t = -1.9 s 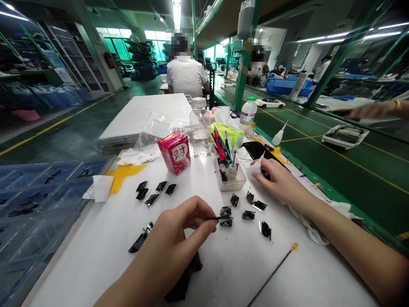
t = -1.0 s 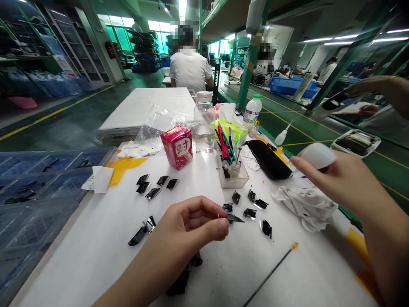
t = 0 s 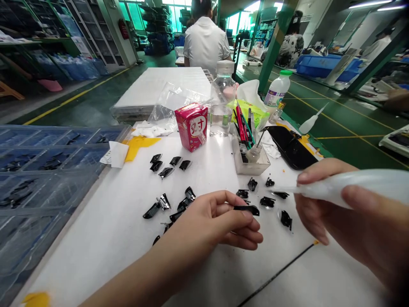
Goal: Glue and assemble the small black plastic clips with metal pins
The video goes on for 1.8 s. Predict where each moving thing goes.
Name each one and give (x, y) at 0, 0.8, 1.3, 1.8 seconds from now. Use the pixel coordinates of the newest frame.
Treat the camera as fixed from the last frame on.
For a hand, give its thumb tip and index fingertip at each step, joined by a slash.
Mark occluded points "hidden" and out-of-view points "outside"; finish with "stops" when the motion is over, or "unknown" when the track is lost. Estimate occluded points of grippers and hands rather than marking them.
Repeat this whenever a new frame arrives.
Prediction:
white squeeze glue bottle: (358, 187) (305, 223) (305, 222) (354, 208)
long black plastic clip shell: (248, 209) (246, 211) (252, 214) (258, 217)
left hand: (259, 209)/(246, 212) (265, 222)/(248, 214) (272, 220)/(260, 206) (269, 224)/(264, 218)
right hand: (344, 190)/(308, 187) (272, 226)/(259, 196) (275, 219)/(274, 199) (347, 209)/(311, 209)

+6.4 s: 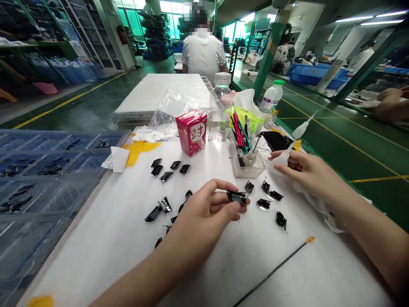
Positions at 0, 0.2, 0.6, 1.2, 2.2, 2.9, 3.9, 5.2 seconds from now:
long black plastic clip shell: (236, 197) (228, 188) (223, 186) (222, 184) (225, 186) (225, 188) (224, 187) (237, 191)
black clip with metal pin: hidden (240, 208) (240, 208) (240, 208) (240, 208) (240, 208) (240, 208) (253, 216)
thin metal applicator stick: (257, 143) (257, 143) (257, 143) (264, 184) (261, 190) (262, 189) (253, 146) (253, 146)
left hand: (243, 201)/(239, 195) (234, 187)/(230, 184) (230, 187)/(226, 184) (228, 186)/(224, 184) (232, 188)/(227, 185) (232, 189)/(228, 187) (231, 188)/(227, 185) (237, 199)/(239, 188)
right hand: (272, 164)/(272, 159) (275, 161)/(277, 154) (256, 156)/(256, 144) (285, 158)/(295, 168) (268, 169)/(276, 177) (267, 168)/(275, 177) (249, 200)/(247, 196) (270, 215)/(255, 218)

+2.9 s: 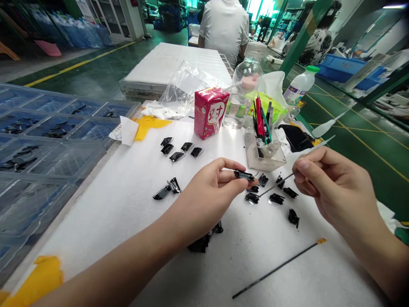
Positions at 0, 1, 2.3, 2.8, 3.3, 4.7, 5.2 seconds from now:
long black plastic clip shell: (243, 176) (242, 174) (260, 179) (274, 192) (273, 199) (284, 206) (287, 208)
black clip with metal pin: (252, 198) (252, 198) (273, 208) (281, 213) (283, 211) (291, 213) (293, 214)
thin metal applicator stick: (280, 182) (279, 135) stops
left hand: (251, 177)/(247, 175) (251, 176)/(246, 172) (258, 188)/(262, 177) (269, 199)/(280, 190) (264, 202)/(282, 193) (271, 212)/(291, 207) (273, 213)/(285, 216)
right hand: (295, 160)/(299, 171) (266, 191)/(266, 187) (298, 210)/(279, 211) (301, 212)/(285, 215) (304, 208)/(288, 213) (298, 211)/(288, 210) (300, 214)/(289, 212)

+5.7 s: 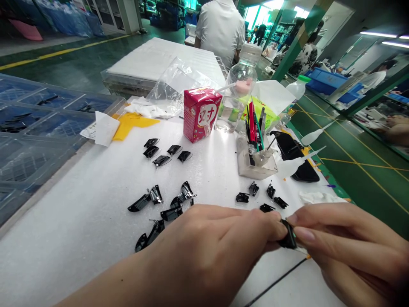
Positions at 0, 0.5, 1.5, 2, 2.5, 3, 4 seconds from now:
long black plastic clip shell: (287, 235) (284, 229) (267, 227) (270, 248) (271, 252) (270, 236) (252, 207)
black clip with metal pin: (291, 236) (288, 233) (272, 231) (273, 251) (275, 255) (274, 239) (255, 207)
thin black rod with orange tip: (281, 279) (281, 279) (281, 279) (281, 279) (281, 279) (281, 279) (302, 270)
left hand: (277, 252)/(283, 248) (283, 248)/(274, 247) (280, 224)/(270, 237) (287, 247)/(268, 254) (278, 243)/(271, 263) (278, 223)/(278, 245) (260, 215)/(256, 211)
right hand: (297, 242)/(278, 235) (292, 239)/(281, 235) (272, 242)/(274, 231) (285, 246)/(264, 253) (283, 246)/(266, 259) (279, 243)/(273, 237) (285, 267)/(280, 279)

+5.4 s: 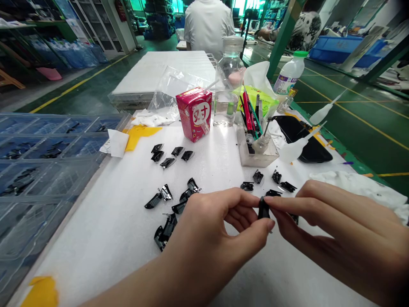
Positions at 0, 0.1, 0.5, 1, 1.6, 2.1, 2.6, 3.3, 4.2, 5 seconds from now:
long black plastic clip shell: (263, 208) (263, 208) (261, 209) (262, 209) (257, 202) (248, 187) (257, 200) (263, 208) (262, 210) (264, 214)
black clip with metal pin: (266, 209) (266, 209) (263, 210) (264, 209) (262, 203) (252, 187) (261, 201) (266, 209) (264, 210) (266, 215)
thin black rod with orange tip: hidden hidden hidden hidden (319, 229) (300, 217) (286, 208) hidden hidden hidden
left hand: (272, 223)/(269, 218) (272, 223)/(269, 219) (270, 222)/(269, 224) (269, 221)/(268, 223) (273, 230)/(260, 207) (257, 206)/(247, 192) (264, 214)/(261, 208) (273, 236)/(268, 222) (277, 234)/(272, 225) (279, 237)/(275, 232)
right hand: (282, 208)/(269, 206) (281, 208)/(268, 205) (279, 209)/(263, 201) (276, 207)/(266, 211) (273, 216)/(318, 249) unknown

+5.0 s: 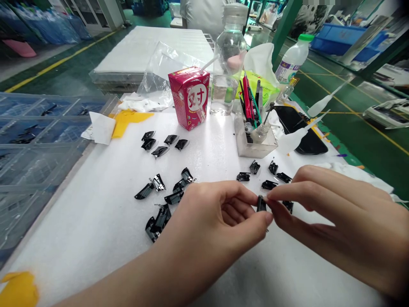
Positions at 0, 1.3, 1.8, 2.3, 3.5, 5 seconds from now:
long black plastic clip shell: (261, 205) (258, 206) (256, 203) (258, 202) (265, 214) hidden
black clip with metal pin: (263, 206) (264, 207) (261, 203) (263, 202) (270, 214) hidden
thin black rod with orange tip: hidden hidden (315, 227) (285, 259) stops
left hand: (276, 227)/(272, 222) (256, 205)/(255, 213) (254, 199)/(253, 200) (258, 201)/(252, 199) (267, 211)/(261, 211) (181, 146)/(187, 149)

